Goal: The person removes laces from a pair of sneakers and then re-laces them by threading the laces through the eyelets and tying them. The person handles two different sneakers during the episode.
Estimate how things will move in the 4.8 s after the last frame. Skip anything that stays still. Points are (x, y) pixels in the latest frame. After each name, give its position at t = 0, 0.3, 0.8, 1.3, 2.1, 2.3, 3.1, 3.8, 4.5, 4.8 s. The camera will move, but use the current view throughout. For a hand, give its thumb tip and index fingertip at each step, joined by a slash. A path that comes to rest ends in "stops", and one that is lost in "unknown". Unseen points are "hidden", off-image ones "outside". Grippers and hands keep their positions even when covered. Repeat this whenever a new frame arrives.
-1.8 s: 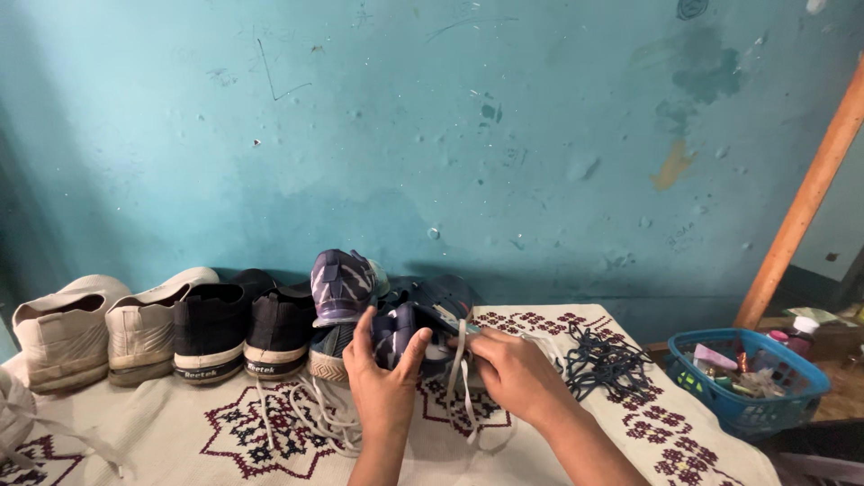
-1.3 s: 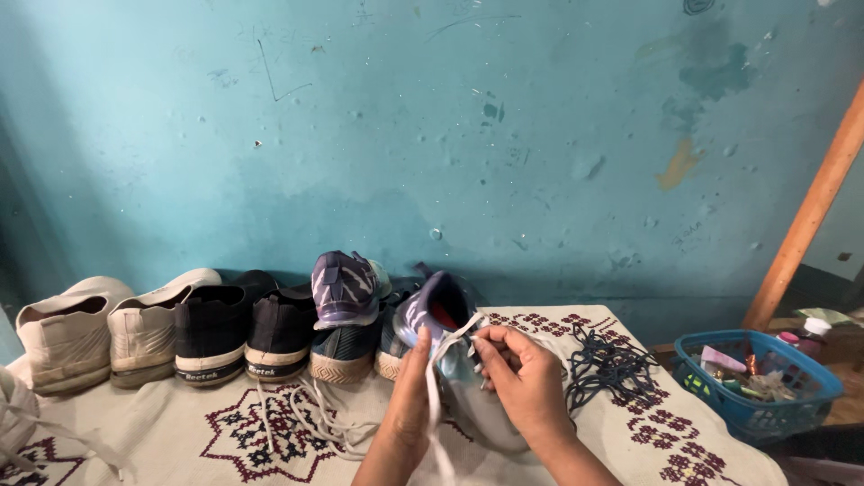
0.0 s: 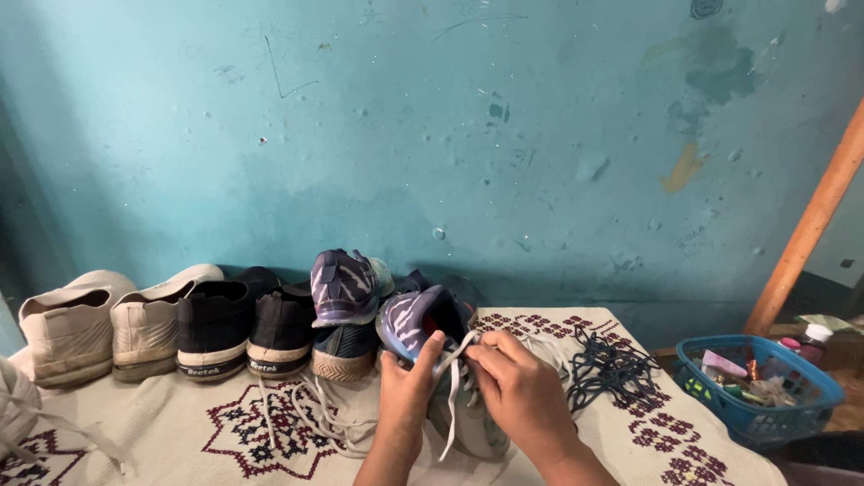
purple and mint patterned sneaker: (445, 362) (443, 360) (442, 363) (444, 360) (436, 353) (444, 360) (441, 352) (472, 346) (467, 409) (473, 389)
white shoelace: (458, 359) (462, 348) (467, 348) (466, 348) (469, 347) (464, 356) (475, 350) (470, 351) (466, 351) (479, 348)
left hand: (437, 337)/(420, 331) (427, 333)/(414, 340) (424, 332)/(415, 333) (424, 329)/(422, 329) (431, 333)/(414, 333) (436, 337)/(418, 334) (417, 332)/(413, 332) (393, 323)/(444, 327) (454, 373)/(447, 366) (454, 366)/(446, 359)
right hand: (473, 361)/(470, 347) (496, 339)/(496, 334) (508, 350)/(499, 329) (486, 345)/(488, 337) (477, 363)/(473, 348) (479, 367)/(473, 346) (526, 335)/(538, 304) (523, 337)/(513, 337) (481, 362)/(482, 356) (511, 339)/(510, 339)

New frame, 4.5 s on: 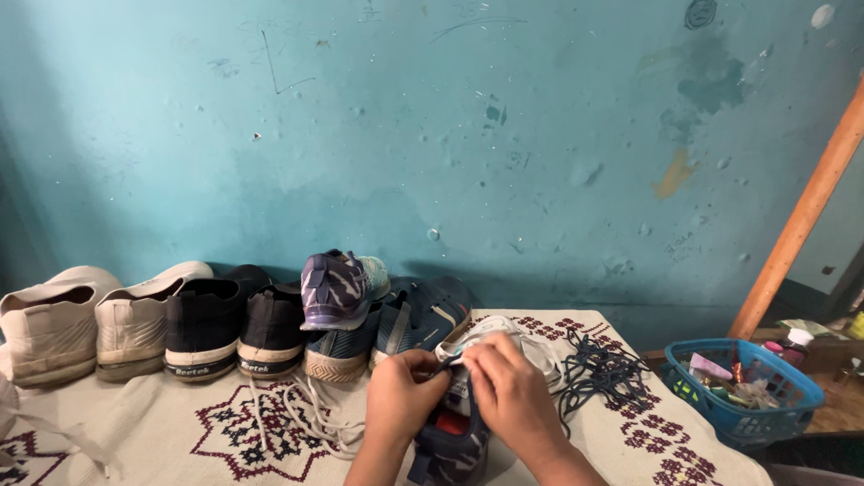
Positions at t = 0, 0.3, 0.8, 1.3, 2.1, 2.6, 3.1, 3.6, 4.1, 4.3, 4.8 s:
purple and mint patterned sneaker: (456, 412) (463, 392) (457, 402) (460, 398) (458, 407) (461, 398) (459, 401) (462, 396) (457, 400) (458, 400) (463, 394)
white shoelace: (456, 354) (469, 351) (449, 358) (478, 355) (458, 360) (475, 359) (466, 354) (491, 359) (466, 353) (468, 356) (469, 346)
left hand: (443, 376)/(436, 369) (444, 369)/(436, 362) (449, 376)/(434, 369) (446, 376)/(422, 369) (449, 380)/(400, 316) (445, 375)/(417, 341) (448, 375)/(430, 359) (445, 375)/(430, 360) (450, 374)/(434, 364) (448, 372)/(432, 363) (445, 363)/(435, 354)
right hand: (471, 365)/(472, 360) (501, 343)/(500, 342) (463, 373)/(469, 357) (514, 342)/(514, 343) (471, 368)/(475, 361) (510, 362)/(517, 337) (473, 366)/(476, 360) (542, 340)/(539, 338) (463, 380)/(472, 364) (476, 366)/(484, 365) (481, 357)/(489, 353)

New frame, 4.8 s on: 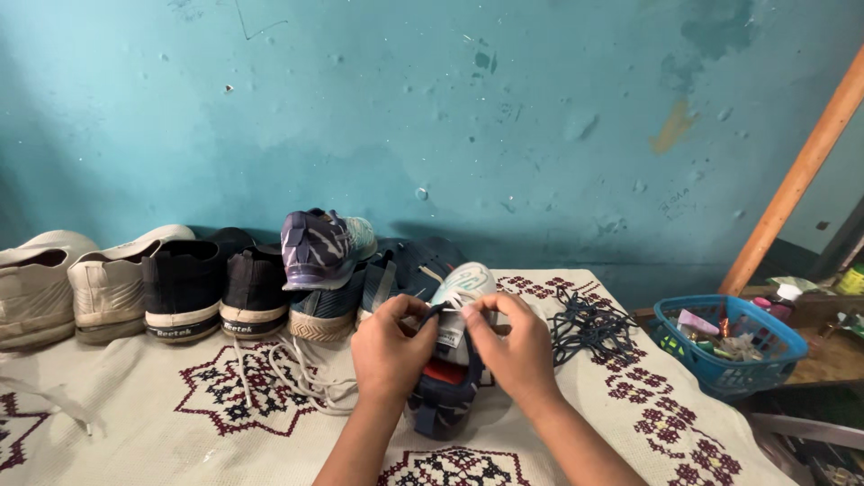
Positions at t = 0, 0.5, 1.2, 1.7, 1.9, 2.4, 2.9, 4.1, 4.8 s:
white shoelace: (459, 304) (455, 308) (444, 314) (457, 312) (464, 310) (461, 304) (460, 306) (457, 310) (453, 310)
right hand: (471, 314)/(479, 311) (456, 316)/(466, 314) (448, 333)/(456, 316) (469, 316)/(469, 304) (481, 308)/(480, 302) (472, 310)/(478, 290) (466, 311)/(470, 308) (459, 325)/(467, 320) (455, 328)/(457, 317)

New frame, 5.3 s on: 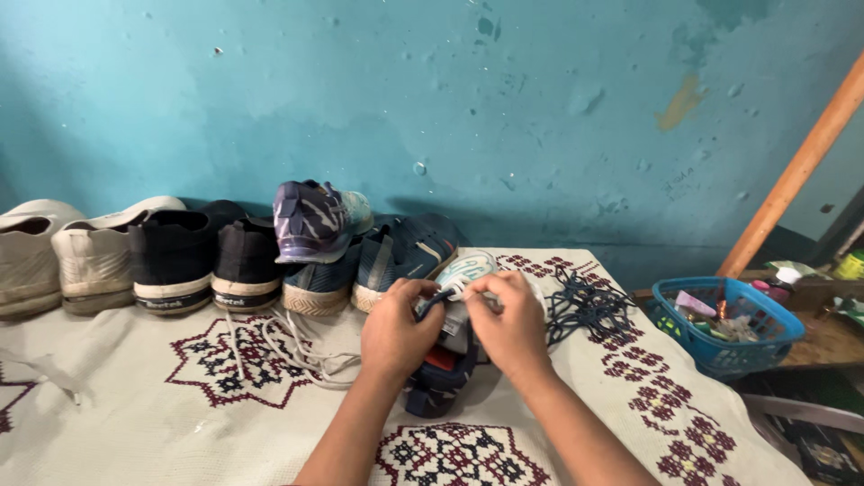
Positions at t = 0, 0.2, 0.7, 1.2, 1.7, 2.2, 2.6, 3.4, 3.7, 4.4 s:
white shoelace: (459, 290) (464, 289) (451, 294) (480, 308) (469, 294) (464, 292) (472, 286) (488, 297) (483, 296) (476, 289)
left hand: (440, 304)/(434, 288) (440, 307)/(433, 294) (437, 307)/(432, 290) (439, 308)/(431, 296) (445, 334)/(413, 296) (447, 299)/(422, 307) (462, 320)/(417, 279) (464, 339)/(427, 277) (458, 319)/(414, 274) (458, 328)/(418, 274)
right hand: (467, 294)/(470, 291) (479, 284)/(485, 280) (450, 309)/(459, 302) (512, 267)/(541, 243) (467, 312)/(474, 303) (471, 296)/(469, 299) (478, 288)/(480, 290) (510, 271)/(502, 261) (490, 292)/(485, 300) (486, 292)/(482, 276)

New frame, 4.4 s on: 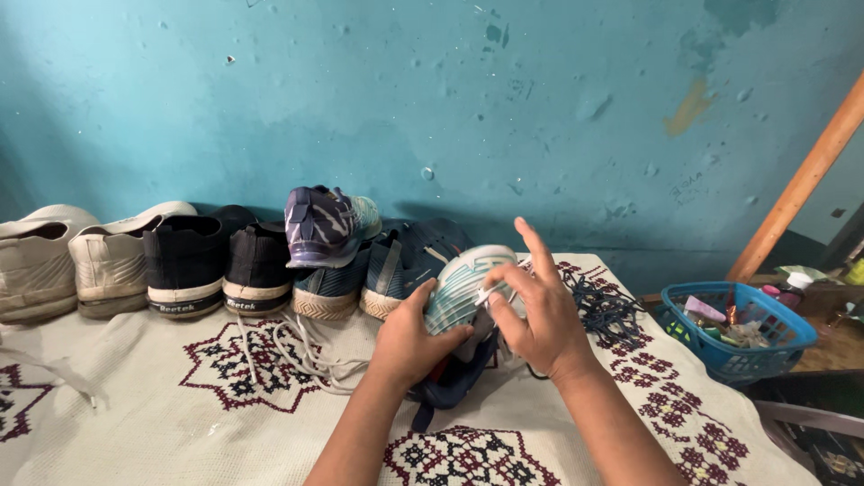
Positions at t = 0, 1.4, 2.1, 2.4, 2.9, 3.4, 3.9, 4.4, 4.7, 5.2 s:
white shoelace: (487, 296) (509, 282) (520, 291) (511, 293) (488, 297) (498, 294) (486, 294) (475, 293) (477, 293) (494, 304)
left hand: (469, 334)/(428, 280) (468, 340)/(429, 276) (473, 347)/(438, 293) (474, 334)/(433, 284) (472, 332)/(434, 284) (475, 340)/(439, 290) (473, 321)/(435, 299) stops
right hand: (498, 298)/(493, 283) (527, 267)/(520, 270) (575, 261)/(573, 258) (542, 283)/(551, 256) (499, 291)/(491, 289) (515, 286)/(514, 276) (505, 302)/(499, 291) (488, 313)/(487, 302) (490, 314)/(494, 310) (519, 283)/(519, 276)

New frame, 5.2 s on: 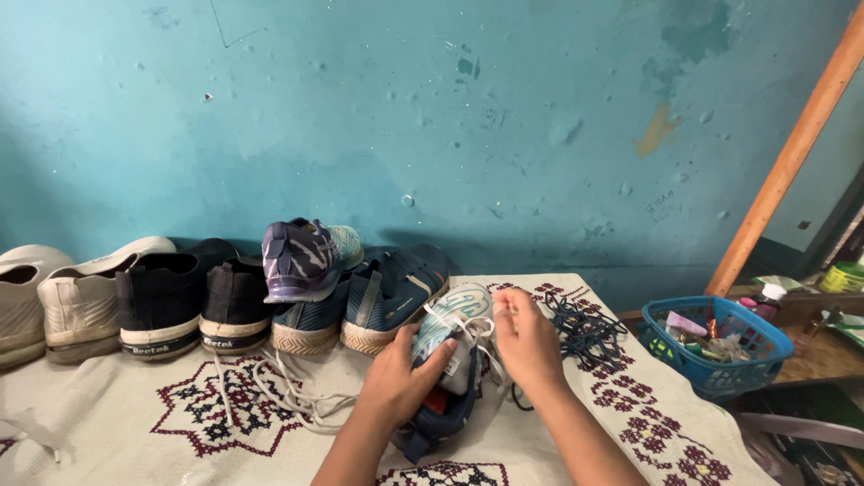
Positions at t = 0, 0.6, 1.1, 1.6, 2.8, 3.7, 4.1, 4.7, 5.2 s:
white shoelace: (475, 328) (490, 325) (466, 327) (491, 325) (492, 327) (475, 329) (485, 344) (467, 327) (476, 322)
left hand: (450, 345)/(415, 328) (452, 344)/(413, 327) (451, 347)/(411, 329) (449, 345)/(412, 328) (449, 342)/(412, 327) (453, 348)/(417, 329) (448, 342)/(411, 328) (458, 357)/(432, 317) (457, 357)/(440, 323)
right hand: (499, 307)/(500, 299) (522, 309)/(519, 308) (474, 328)/(472, 318) (535, 303)/(538, 301) (536, 307)/(538, 307) (489, 322)/(498, 317) (500, 305)/(504, 270) (468, 331)/(474, 331) (476, 310)/(471, 320)

